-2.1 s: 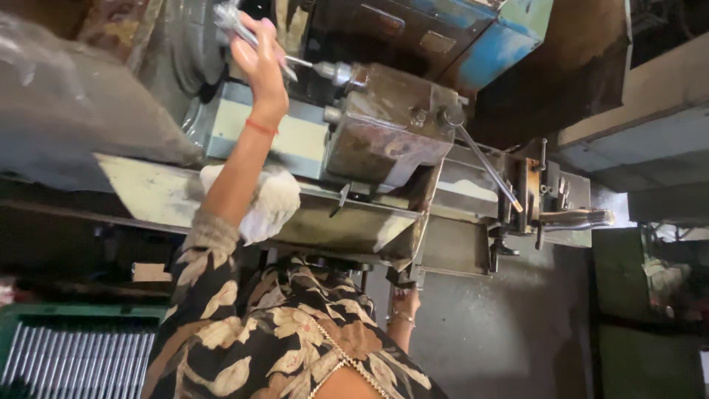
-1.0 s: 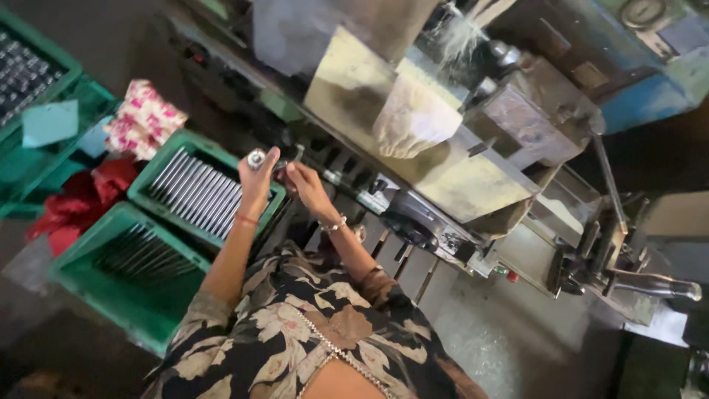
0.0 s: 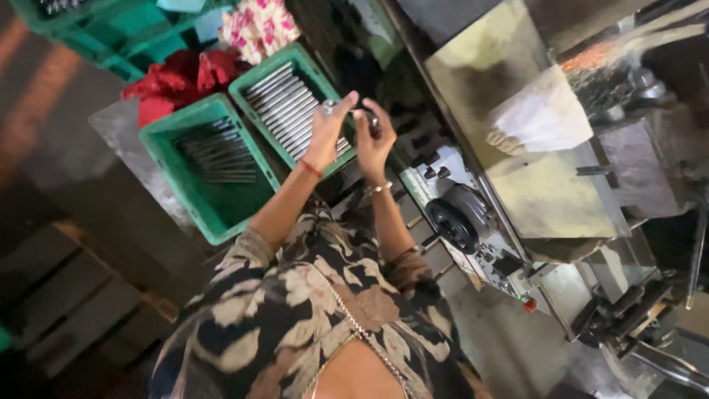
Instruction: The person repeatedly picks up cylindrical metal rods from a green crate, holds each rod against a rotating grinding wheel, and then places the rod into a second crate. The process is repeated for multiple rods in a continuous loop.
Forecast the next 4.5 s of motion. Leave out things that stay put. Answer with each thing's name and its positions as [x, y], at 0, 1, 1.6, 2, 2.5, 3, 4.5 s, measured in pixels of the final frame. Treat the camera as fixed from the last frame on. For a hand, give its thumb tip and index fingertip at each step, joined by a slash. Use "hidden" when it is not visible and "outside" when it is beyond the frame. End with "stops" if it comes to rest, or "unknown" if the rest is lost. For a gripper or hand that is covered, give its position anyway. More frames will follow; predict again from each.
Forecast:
cylindrical steel rod: [329, 110] [230, 169] hidden hidden hidden hidden hidden
cylindrical steel rod: hidden hidden [223, 198] [261, 143] [405, 162] [405, 186] [411, 200]
small metal driving clamp: [369, 119] [427, 195] [400, 190] [391, 183] [414, 165] [408, 185] [413, 202]
left hand: [354, 95]/[349, 112] [249, 157]/[236, 141] [240, 191]/[239, 173] [272, 140]/[268, 132] [409, 172]/[419, 153] [410, 198]/[419, 176] [426, 219]/[421, 210]
right hand: [360, 110]/[365, 100] [423, 192]/[422, 189] [411, 203]/[410, 198] [404, 195]/[404, 190] [427, 186]/[429, 180] [433, 188]/[422, 200] [416, 231]/[431, 230]

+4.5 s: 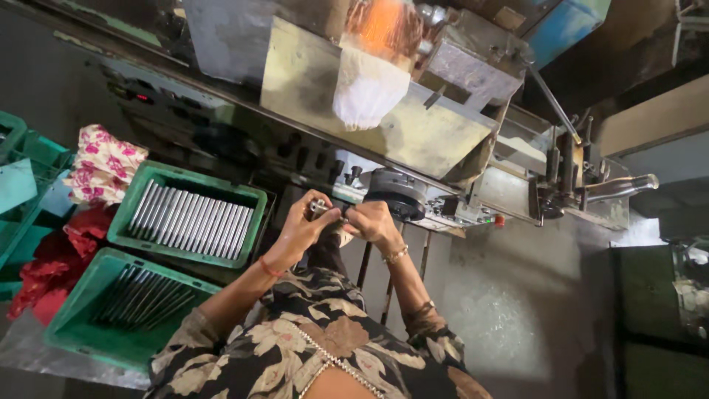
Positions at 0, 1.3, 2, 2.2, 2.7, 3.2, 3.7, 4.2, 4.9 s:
cylindrical steel rod: [316, 207] [324, 193] [337, 115] [386, 47] [406, 21] [397, 25] [396, 22] [407, 13] [401, 3]
cylindrical steel rod: hidden hidden hidden hidden hidden hidden outside outside [407, 1]
small metal driving clamp: [320, 207] [328, 194] [337, 114] [386, 46] hidden hidden hidden outside outside
left hand: [338, 212]/[330, 209] [339, 195]/[334, 196] [349, 123]/[342, 109] [401, 56]/[396, 53] outside outside outside outside outside
right hand: [340, 227]/[351, 217] [346, 221]/[346, 229] [456, 131]/[462, 142] [551, 99]/[544, 108] [575, 106]/[572, 119] [580, 113]/[572, 131] [581, 115]/[572, 134] [586, 109]/[576, 123] [592, 104]/[578, 123]

